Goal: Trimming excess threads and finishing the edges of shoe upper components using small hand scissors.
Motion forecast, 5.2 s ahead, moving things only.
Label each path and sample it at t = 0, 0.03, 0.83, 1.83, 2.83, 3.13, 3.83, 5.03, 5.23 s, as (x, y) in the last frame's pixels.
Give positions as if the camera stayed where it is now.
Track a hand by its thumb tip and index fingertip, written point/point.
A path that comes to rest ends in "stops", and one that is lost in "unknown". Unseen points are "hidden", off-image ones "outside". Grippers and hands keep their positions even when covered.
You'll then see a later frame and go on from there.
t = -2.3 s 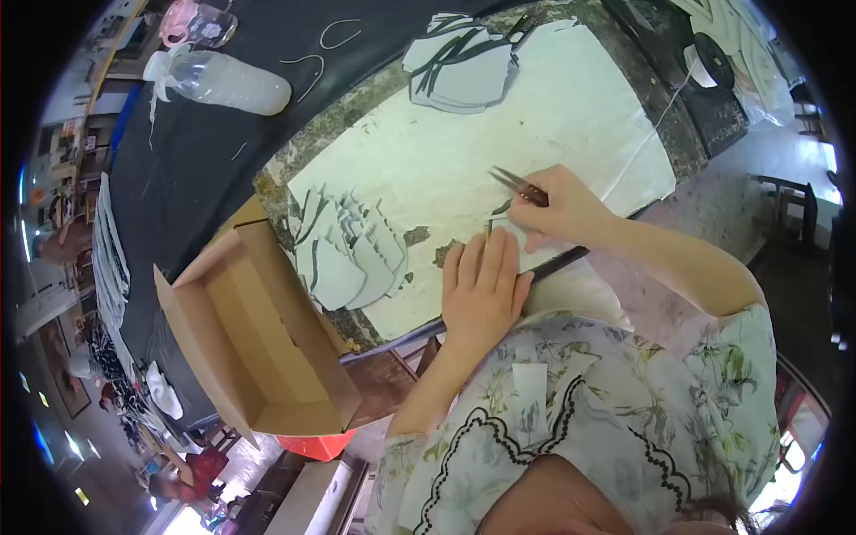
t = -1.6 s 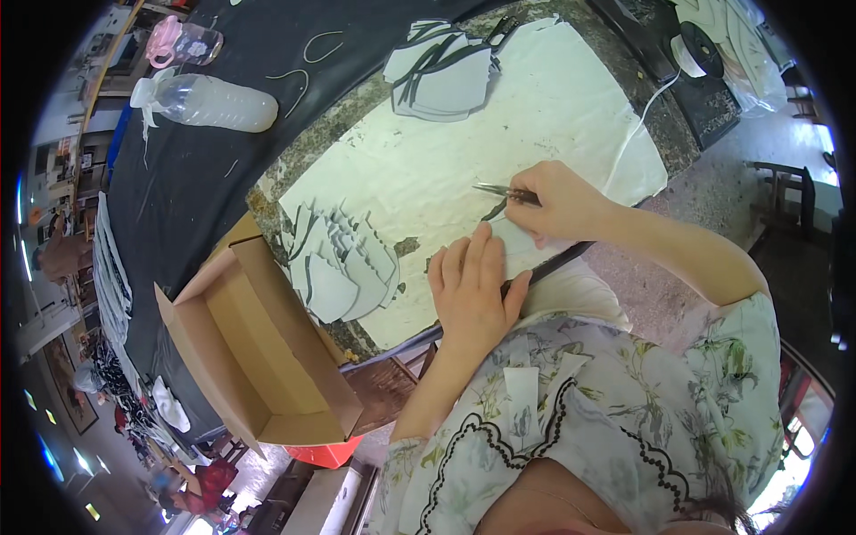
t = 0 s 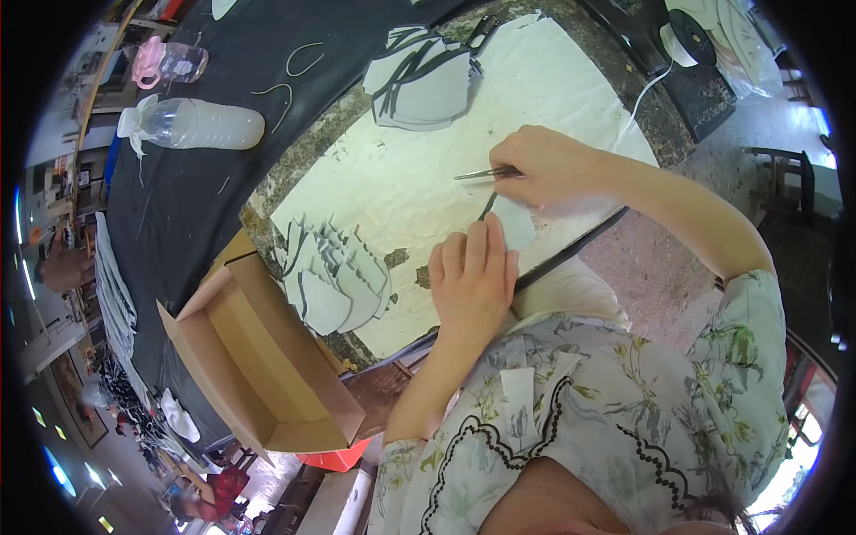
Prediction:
small thread snips: (492, 173) (494, 173) (506, 154) (559, 171) (543, 285) (553, 213) (488, 200) (493, 186) (496, 186)
white reinforcing tape: (626, 127) (627, 128) (631, 119) (642, 131) (655, 170) (663, 161) (639, 160) (661, 137) (669, 137)
grey shoe upper piece with black trim: (511, 227) (512, 228) (513, 214) (515, 224) (324, 285) stops
grey shoe upper piece with black trim: (431, 94) (431, 94) (431, 94) (431, 94) (432, 91) (467, 144) (510, 251) (507, 228) (518, 230)
left hand: (509, 252)/(491, 216) (510, 251)/(492, 214) (514, 236)/(502, 192) (516, 240)/(499, 205) (433, 117)/(405, 100) (467, 166)/(429, 147) (517, 280)/(497, 248) (498, 252)/(486, 217) (502, 247)/(498, 209)
right hand: (509, 187)/(521, 189) (508, 186)/(520, 187) (515, 169)/(524, 164) (543, 178)/(559, 160) (520, 309)/(524, 308) (542, 239)/(537, 244) (490, 218)/(504, 226) (506, 197)/(513, 189) (506, 186)/(514, 178)

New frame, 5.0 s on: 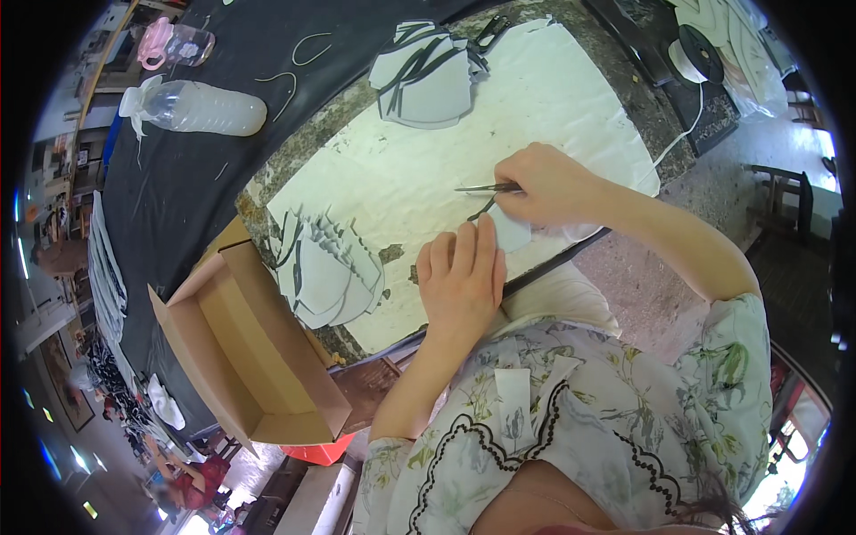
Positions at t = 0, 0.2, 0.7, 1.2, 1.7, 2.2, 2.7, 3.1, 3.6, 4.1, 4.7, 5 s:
small thread snips: (495, 187) (498, 187) (518, 164) (517, 167) (565, 197) (591, 179) (520, 189) (515, 337) (515, 349) (539, 161) (487, 198) (485, 203)
white reinforcing tape: (666, 151) (674, 151) (675, 152) (669, 156) (681, 173) (681, 173) (655, 149) (695, 202) (735, 227) (675, 203) (640, 196) (646, 196)
black spool of white tape: (695, 55) (695, 55) (695, 55) (695, 55) (695, 55) (695, 55) (701, 59) (729, 63) (741, 77) (693, 59) stops
grey shoe upper piece with black trim: (506, 230) (516, 232) (517, 221) (519, 222) (516, 214) (511, 225) (320, 274) (306, 271) stops
small bunch of grey shoe upper pieces: (433, 91) (433, 91) (433, 91) (433, 91) (433, 91) (433, 91) (433, 91) (432, 83) (475, 154) (499, 220) (511, 247) (510, 251)
left hand: (495, 253)/(486, 217) (500, 249)/(498, 210) (505, 244)/(503, 198) (510, 231)/(516, 184) (506, 229)/(502, 198) (513, 249)/(499, 209) (321, 297)/(305, 288) (419, 118)/(392, 96) (470, 171)/(441, 154) (513, 276)/(504, 246) (510, 278)/(501, 251) (500, 272)/(485, 249)
right hand: (507, 199)/(514, 191) (508, 188)/(516, 181) (527, 177)/(539, 177) (533, 175)/(538, 168) (563, 200)/(583, 188) (551, 181)/(579, 159) (523, 193)/(525, 180) (496, 375)/(493, 368) (495, 387)/(493, 388) (517, 192)/(525, 196) (487, 223)/(499, 221) (486, 224)/(495, 216)

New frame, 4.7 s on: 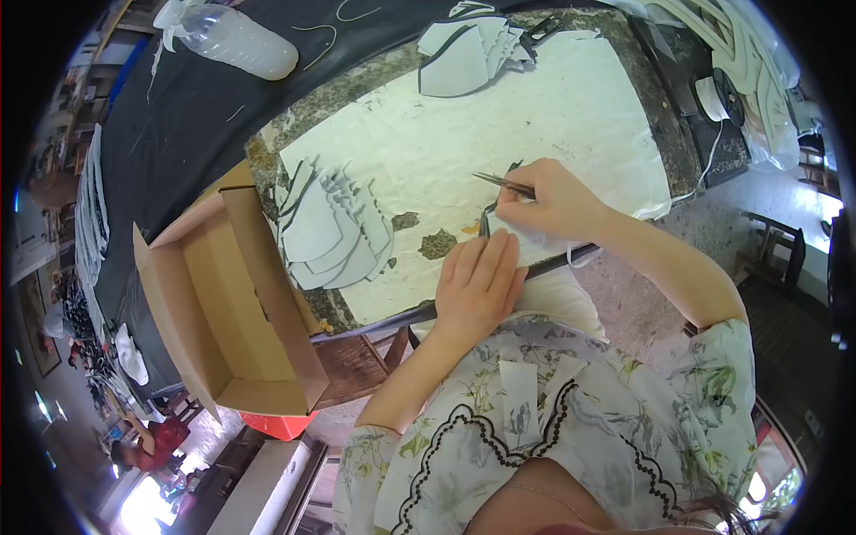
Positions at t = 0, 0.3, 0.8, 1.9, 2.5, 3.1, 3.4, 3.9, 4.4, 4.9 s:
small thread snips: (508, 185) (505, 190) (526, 178) (537, 190) (523, 212) (522, 217) (524, 216) (522, 210) (513, 203) (529, 184)
small bunch of grey shoe upper pieces: (524, 237) (523, 240) (523, 220) (519, 227) (507, 223) (504, 226) (505, 225) (505, 226) (502, 221) (508, 213)
left hand: (516, 268)/(513, 239) (508, 261)/(499, 234) (510, 250)/(501, 217) (510, 240)/(488, 208) (502, 251)/(474, 213) (500, 271)/(496, 250) (498, 274)/(494, 250) (497, 265)/(490, 231) (496, 267)/(499, 224) (499, 264)/(509, 218)
right hand: (505, 209)/(515, 210) (503, 210)/(511, 205) (528, 198)/(535, 194) (532, 205)/(536, 198) (520, 232)/(525, 230) (508, 230)/(522, 238) (510, 226)/(523, 234) (519, 222)/(526, 220) (516, 217)/(525, 211) (534, 204)/(543, 209)

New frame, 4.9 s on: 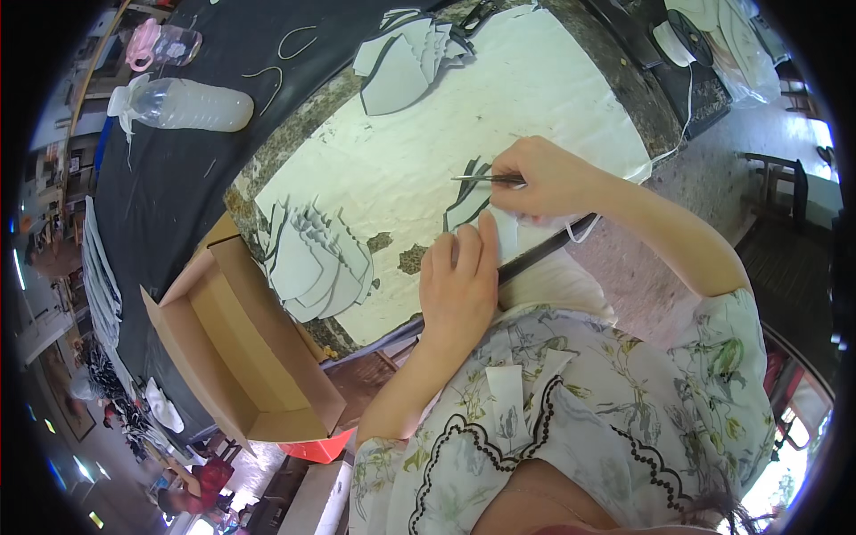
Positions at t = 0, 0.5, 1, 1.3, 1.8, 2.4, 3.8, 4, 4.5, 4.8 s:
small thread snips: (495, 178) (514, 167) (611, 98) (551, 208) (541, 203) (527, 122) (486, 161) (479, 183) (487, 196) (497, 177)
white reinforcing tape: (655, 160) (652, 162) (574, 131) (612, 156) (612, 156) (636, 136) (611, 141) (602, 152) (598, 151) (613, 146)
small bunch of grey shoe upper pieces: (481, 211) (482, 203) (484, 215) (483, 215) (479, 215) (486, 212) (285, 281) stops
grey shoe upper piece with black trim: (392, 82) (392, 82) (392, 82) (392, 82) (392, 82) (392, 82) (500, 221) (496, 226) (489, 230) (500, 225)
left hand: (481, 265)/(481, 218) (489, 256)/(492, 203) (480, 261)/(480, 225) (485, 262)/(483, 235) (483, 265)/(482, 238) (488, 240)/(468, 217) (502, 268)/(493, 240) (500, 269)/(493, 243) (495, 269)/(479, 245) (495, 259)/(479, 232)
right hand: (503, 198)/(515, 201) (514, 182)/(530, 185) (581, 119)/(592, 104) (546, 210)/(561, 198) (543, 204)/(555, 198) (539, 136)/(528, 110) (478, 189)/(490, 194) (482, 204)/(498, 210) (489, 209)/(505, 217) (497, 194)/(513, 197)

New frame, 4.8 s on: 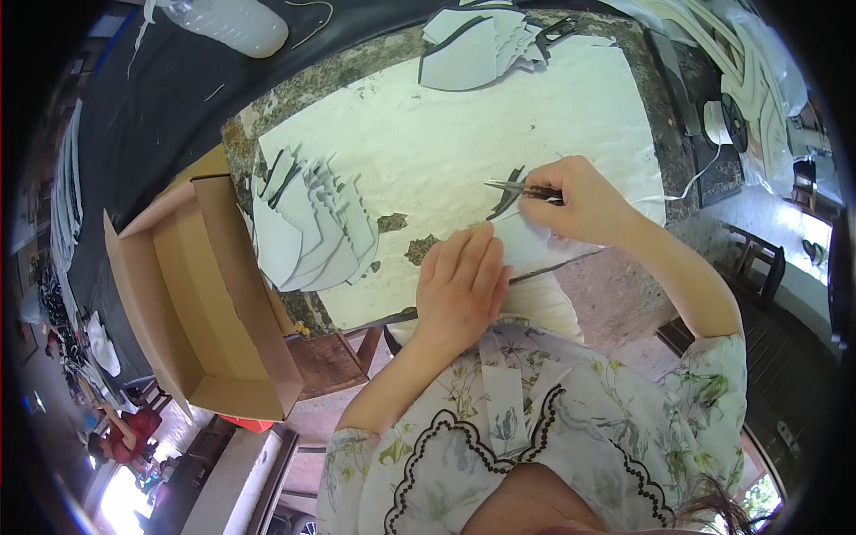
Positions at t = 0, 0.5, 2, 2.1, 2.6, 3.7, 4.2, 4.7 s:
small thread snips: (528, 190) (518, 184) (536, 155) (534, 158) (618, 180) (541, 296) (603, 195) (560, 133)
white reinforcing tape: (650, 199) (657, 194) (677, 190) (678, 192) (671, 186) (671, 186) (671, 186) (686, 188)
grey shoe upper piece with black trim: (519, 238) (526, 236) (538, 220) (539, 221) (533, 230) (525, 221) (276, 250) (291, 250)
left hand: (502, 270)/(497, 240) (496, 254)/(499, 221) (509, 249)/(521, 191) (511, 249)/(522, 189) (508, 254)/(521, 193) (490, 244)/(498, 215) (274, 278)/(257, 254) (376, 253)/(344, 231)
right hand: (525, 207)/(537, 214) (524, 198)/(533, 194) (542, 166)/(554, 165) (539, 173)/(548, 164) (603, 181)/(619, 172) (534, 280)/(529, 262) (589, 186)/(581, 160) (555, 147)/(555, 135)

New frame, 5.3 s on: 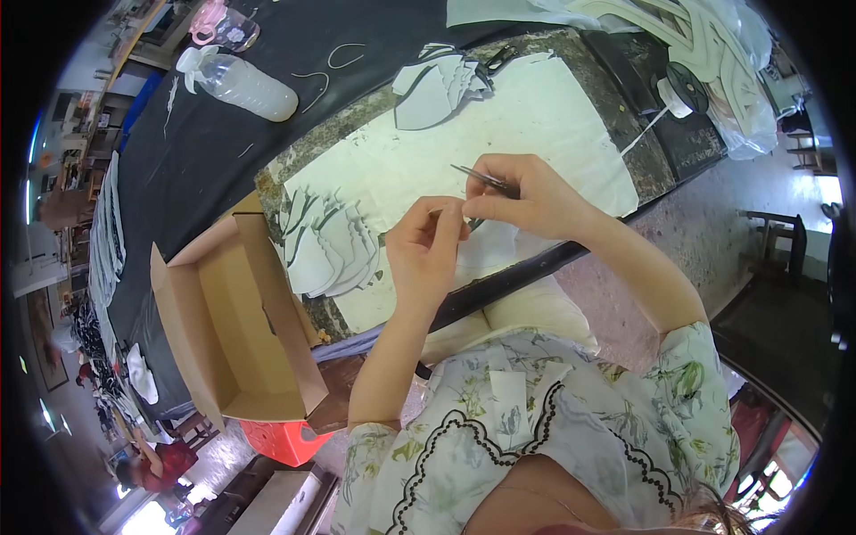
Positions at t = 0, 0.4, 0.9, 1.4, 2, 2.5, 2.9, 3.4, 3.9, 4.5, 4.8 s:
small thread snips: (490, 181) (480, 183) (491, 223) (497, 216) (493, 211) (494, 196) (505, 187) (508, 184) (545, 214) (561, 204) (506, 255)
white reinforcing tape: (633, 143) (601, 162) (598, 169) (603, 161) (605, 163) (604, 152) (607, 145) (615, 154) (604, 159) stops
grey shoe upper piece with black trim: (488, 247) (490, 243) (491, 242) (493, 248) (500, 247) (502, 241) (503, 234) (508, 234) (504, 230) (500, 227) (475, 223)
left hand: (455, 208)/(462, 207) (465, 266)/(459, 247) (490, 285)/(482, 259) (480, 275)/(473, 248) (478, 277)/(475, 236) (482, 273)/(483, 230) (491, 264)/(489, 216) (493, 258)/(500, 206) (491, 263)/(495, 208) (499, 259)/(490, 220) (442, 231)/(429, 213)
right hand: (470, 209)/(478, 208) (466, 209)/(473, 213) (484, 239)/(496, 248) (496, 225)/(508, 232) (493, 222)/(504, 218) (502, 207)/(513, 203) (509, 199)/(522, 196) (516, 195)/(526, 188) (536, 217)/(555, 211) (541, 208)/(549, 198) (517, 255)/(499, 231)

